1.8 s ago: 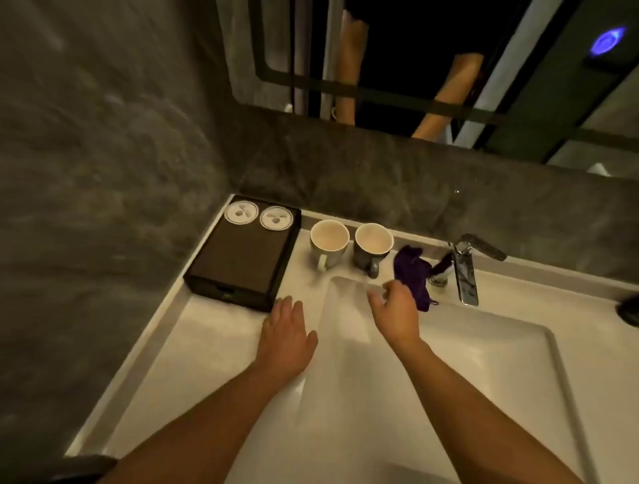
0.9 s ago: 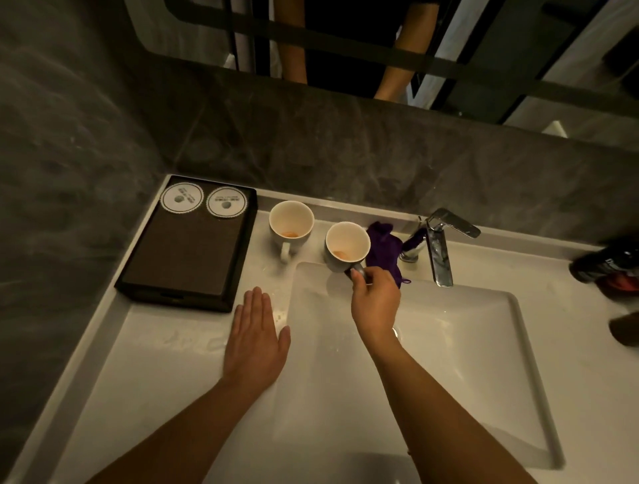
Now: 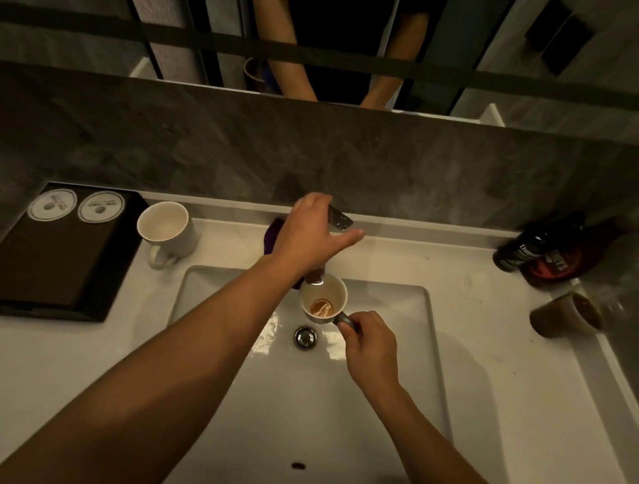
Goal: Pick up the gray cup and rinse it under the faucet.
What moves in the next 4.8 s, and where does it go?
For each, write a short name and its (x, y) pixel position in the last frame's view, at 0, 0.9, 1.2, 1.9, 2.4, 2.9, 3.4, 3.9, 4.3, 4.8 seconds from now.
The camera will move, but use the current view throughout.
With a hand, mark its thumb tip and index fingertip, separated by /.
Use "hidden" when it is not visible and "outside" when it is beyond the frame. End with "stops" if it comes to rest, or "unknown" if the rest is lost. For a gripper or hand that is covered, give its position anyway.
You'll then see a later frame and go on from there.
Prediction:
gray mug: (323, 298) (316, 302) (314, 302) (310, 308) (323, 321) (320, 323) (313, 318) (313, 319) (318, 319) (320, 319)
chrome faucet lever: (336, 217) (326, 206) stops
left hand: (359, 227)/(329, 194) (325, 334)/(300, 279) (323, 329)/(306, 284) (325, 334)/(304, 289) (321, 305)/(309, 298) (309, 297)/(311, 293) (305, 291)/(307, 291) (304, 291)/(307, 293) (295, 285)/(307, 277) (305, 289)/(310, 280)
right hand: (343, 324)/(346, 326) (341, 321)/(341, 321) (344, 319)/(343, 319) (340, 317)/(338, 315) (347, 315)/(333, 315) (346, 302)/(336, 319) (336, 288)/(328, 314) (336, 295)/(324, 319) (339, 309)/(325, 323) (343, 303)/(329, 325)

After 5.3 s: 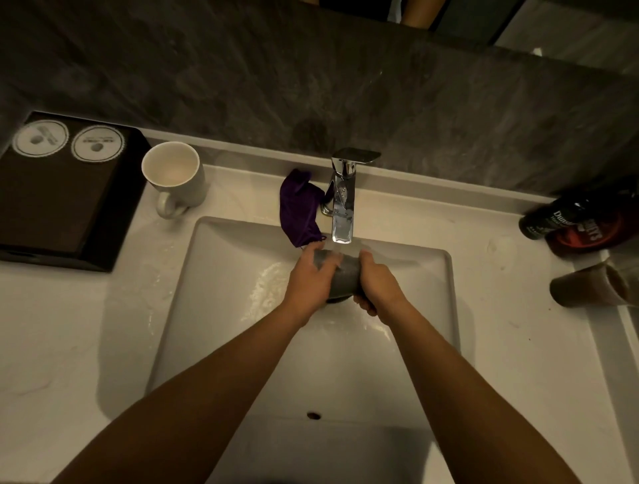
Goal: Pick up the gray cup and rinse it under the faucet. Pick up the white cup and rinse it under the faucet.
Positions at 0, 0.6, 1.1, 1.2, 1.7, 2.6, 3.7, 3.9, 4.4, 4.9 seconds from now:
gray mug: (341, 276) (339, 278) (320, 286) (314, 291) (268, 270) (234, 195) stops
white mug: (175, 176) (175, 176) (175, 176) (175, 176) (175, 176) (175, 176) (183, 221) (224, 255) (325, 279) (326, 275)
left hand: (336, 249)/(328, 238) (327, 249)/(325, 241) (296, 268)/(295, 265) (288, 278)/(290, 276) (239, 269)/(250, 263) (169, 277)/(141, 253) (170, 275)/(141, 251) (191, 284)/(168, 253) (332, 307)/(325, 254) (336, 304)/(322, 254)
right hand: (366, 251)/(353, 282) (360, 253)/(342, 273) (336, 298)/(331, 309) (330, 303)/(327, 314) (286, 283)/(286, 284) (247, 203)/(256, 207) (204, 240)/(212, 248) (248, 277)/(252, 279) (346, 303)/(348, 305) (350, 293)/(353, 299)

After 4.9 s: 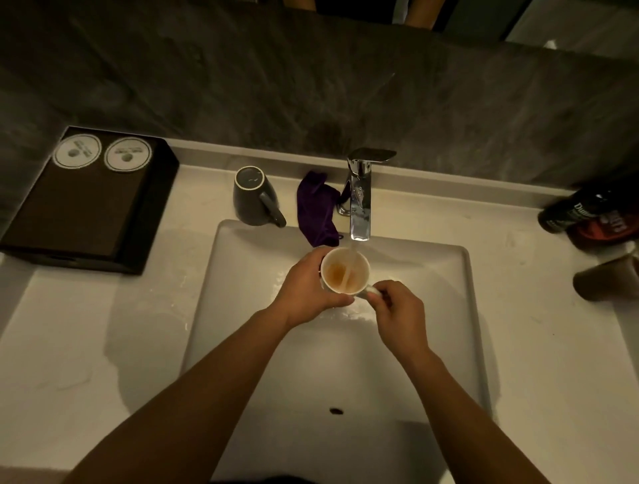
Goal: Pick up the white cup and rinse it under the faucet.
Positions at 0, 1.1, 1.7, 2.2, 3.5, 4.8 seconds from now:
white mug: (344, 272) (364, 276) (358, 275) (355, 273) (355, 279) (350, 273)
left hand: (355, 301)/(340, 252) (350, 247)/(350, 245) (351, 249)/(346, 239) (344, 249)/(344, 244) (351, 248)/(354, 257) (329, 243)/(328, 245)
right hand: (369, 290)/(372, 296) (389, 259)/(375, 268) (383, 252)/(370, 275) (377, 249)/(365, 270) (384, 252)/(376, 271) (366, 270)/(356, 284)

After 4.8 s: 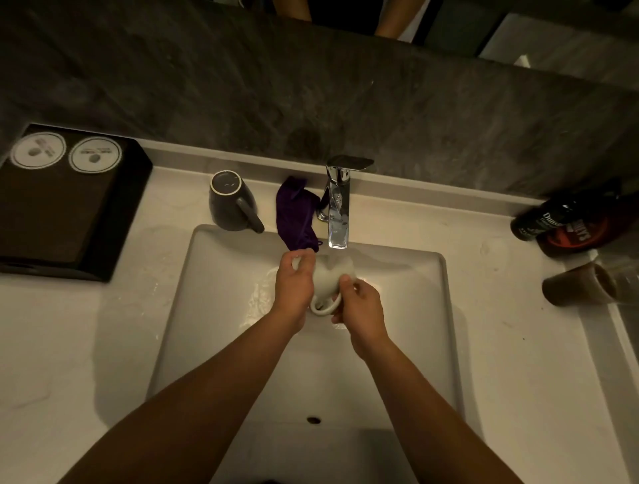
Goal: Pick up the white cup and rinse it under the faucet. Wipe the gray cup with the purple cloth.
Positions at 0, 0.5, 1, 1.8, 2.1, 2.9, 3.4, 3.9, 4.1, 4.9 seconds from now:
gray mug: (233, 202) (233, 202) (233, 202) (233, 202) (233, 202) (233, 202) (233, 202) (240, 200) (241, 200) (250, 274)
white mug: (329, 279) (298, 293) (243, 272) (165, 228) stops
purple cloth: (297, 214) (297, 214) (297, 214) (297, 214) (297, 214) (297, 214) (297, 214) (292, 200) (292, 200) (254, 239)
left hand: (308, 249)/(307, 251) (271, 281)/(275, 277) (212, 287)/(214, 270) (155, 300)/(128, 279) (161, 300)/(128, 280) (164, 303)/(129, 285) (181, 283)/(156, 257) (251, 190)/(230, 172) (247, 188)/(229, 176) (261, 271)/(244, 242)
right hand: (345, 277)/(334, 291) (316, 312)/(319, 320) (260, 284)/(257, 282) (177, 235)/(179, 234) (175, 238)/(185, 227) (344, 211)/(366, 177) (274, 238)/(280, 207) (276, 224)/(288, 195) (284, 226)/(288, 203) (270, 263)/(257, 238)

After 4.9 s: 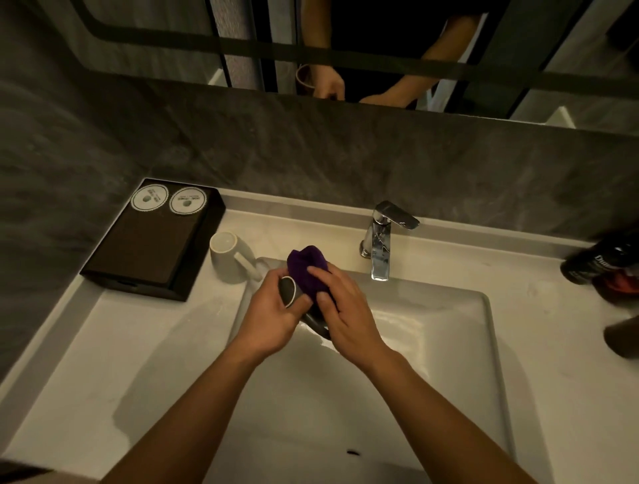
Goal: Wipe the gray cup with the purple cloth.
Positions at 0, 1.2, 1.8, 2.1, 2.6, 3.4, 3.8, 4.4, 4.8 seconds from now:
gray mug: (302, 299) (290, 327) (290, 328) (299, 326) (304, 334) (309, 336) stops
purple cloth: (308, 268) (345, 344) (334, 342) (333, 344) (350, 319) (359, 322) (353, 329) (352, 328) (345, 338)
left hand: (312, 296)/(299, 271) (270, 310)/(286, 314) (258, 307)/(263, 303) (265, 298)/(288, 309) (272, 318)/(265, 304) (260, 301)/(290, 308) (253, 321)/(271, 309) (268, 310)/(283, 320) (278, 308)/(289, 314)
right hand: (320, 289)/(310, 268) (338, 363)/(330, 324) (323, 323)/(316, 315) (315, 351)/(314, 341) (336, 309)/(325, 319) (340, 315)/(331, 319) (339, 322)/(326, 339) (338, 323)/(326, 336) (329, 333)/(319, 336)

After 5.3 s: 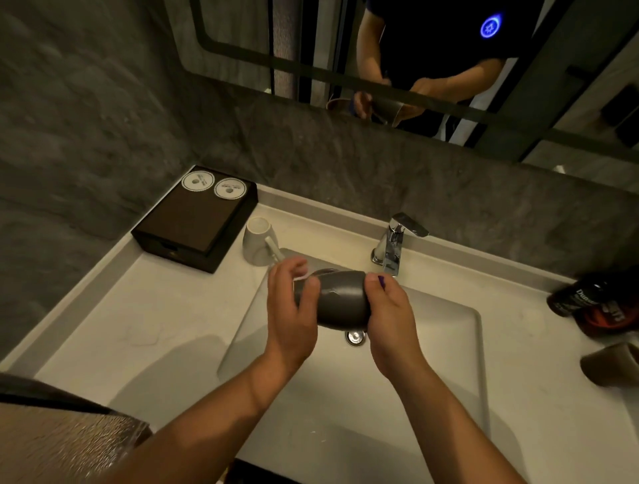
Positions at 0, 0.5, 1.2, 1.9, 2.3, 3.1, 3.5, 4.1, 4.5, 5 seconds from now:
gray mug: (337, 299) (339, 294) (342, 293) (321, 326) (321, 328) (301, 284) (305, 277) (310, 287) (304, 279) (307, 280)
purple cloth: (380, 282) (379, 279) (379, 275) (352, 288) (356, 289) (319, 273) (323, 271) (332, 280) (328, 270) (365, 273)
left hand: (313, 272)/(313, 262) (320, 274)/(317, 267) (323, 271)/(326, 271) (335, 276)/(339, 311) (341, 293)/(333, 305) (304, 249)/(325, 260) (296, 240)/(319, 256) (296, 250)/(314, 263) (284, 247)/(315, 259) (276, 245)/(304, 252)
right hand: (370, 273)/(356, 274) (370, 273)/(356, 273) (368, 269)/(358, 281) (338, 282)/(336, 302) (373, 254)/(365, 272) (320, 272)/(326, 240) (324, 272)/(330, 243) (343, 265)/(345, 246) (332, 281)/(337, 255) (384, 256)/(378, 240)

